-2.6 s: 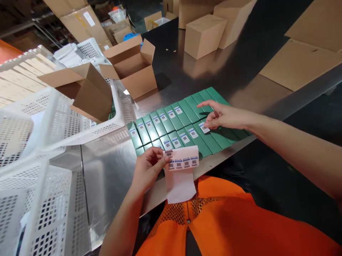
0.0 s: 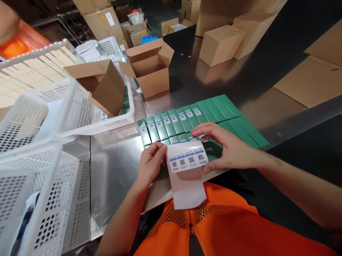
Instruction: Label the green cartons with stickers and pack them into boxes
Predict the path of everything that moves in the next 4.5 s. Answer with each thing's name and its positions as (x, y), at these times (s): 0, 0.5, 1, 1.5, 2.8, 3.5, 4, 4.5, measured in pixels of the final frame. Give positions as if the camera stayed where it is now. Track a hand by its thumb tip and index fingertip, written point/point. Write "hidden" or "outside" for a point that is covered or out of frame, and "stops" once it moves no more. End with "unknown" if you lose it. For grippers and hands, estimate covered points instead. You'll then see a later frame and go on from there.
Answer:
short QR sticker sheet: (188, 174) (190, 180) (192, 179) (191, 179) (190, 184) stops
QR code sticker: (201, 156) (198, 146) (228, 117) (222, 135) stops
QR code sticker: (191, 159) (190, 148) (193, 153) (195, 156) (212, 97) (204, 108) stops
QR code sticker: (182, 161) (185, 151) (188, 154) (188, 155) (185, 155) (185, 156) (183, 153) (217, 102)
QR code sticker: (174, 164) (172, 153) (176, 155) stops
left hand: (169, 145)/(166, 153) (178, 156)/(173, 152) (182, 156)/(177, 164) (182, 157)/(176, 167) (184, 155)/(177, 165) stops
right hand: (201, 164)/(194, 134) (195, 150)/(203, 155) (227, 121)/(228, 119) (219, 133)/(223, 118) (205, 100)/(213, 95) (203, 111)/(207, 94) (188, 156)/(187, 158) (212, 102)/(214, 90)

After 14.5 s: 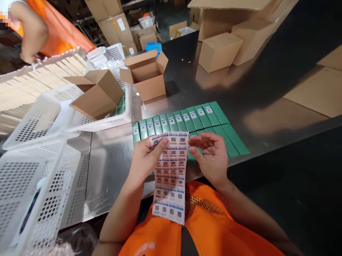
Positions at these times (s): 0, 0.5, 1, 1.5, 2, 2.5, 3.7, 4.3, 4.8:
long QR sticker sheet: (171, 177) (170, 166) (179, 166) (185, 171) (187, 171) (186, 177) stops
QR code sticker: (183, 139) (189, 137) (195, 144) (201, 152) (216, 154) (214, 138) stops
QR code sticker: (174, 139) (179, 137) (188, 143) (194, 150) (196, 149) (192, 152) (226, 136) stops
left hand: (169, 139)/(169, 145) (172, 137)/(167, 146) (179, 142)/(177, 147) (187, 150)/(184, 143) (192, 147)/(188, 152) (187, 150)/(186, 156) (186, 149)/(181, 159) (181, 150)/(179, 157) (178, 148)/(179, 159)
right hand: (186, 149)/(195, 138) (186, 141)/(192, 131) (197, 142)/(196, 142) (204, 153)/(203, 159) (222, 151)/(224, 152) (212, 137)/(217, 123) (224, 135)/(229, 122) (203, 140)/(208, 131) (184, 154)/(184, 147)

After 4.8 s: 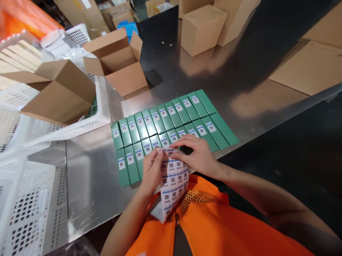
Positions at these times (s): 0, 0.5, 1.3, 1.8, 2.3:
QR code sticker: (170, 152) (211, 130) (221, 125) stops
right hand: (171, 154)/(170, 146) (211, 137)/(211, 132) (216, 124)/(222, 106) (167, 152)/(164, 143) (170, 153)/(170, 158)

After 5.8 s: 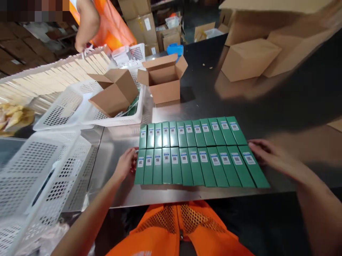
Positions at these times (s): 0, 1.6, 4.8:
open cardboard box: (163, 80) (293, 113) (330, 132)
row of green cartons: (197, 167) (184, 166) (176, 162)
left hand: (137, 148)/(138, 149) (137, 153)/(139, 152) (128, 177)/(131, 169)
right hand: (248, 142)/(248, 141) (285, 131)/(301, 112) (238, 190)/(223, 143)

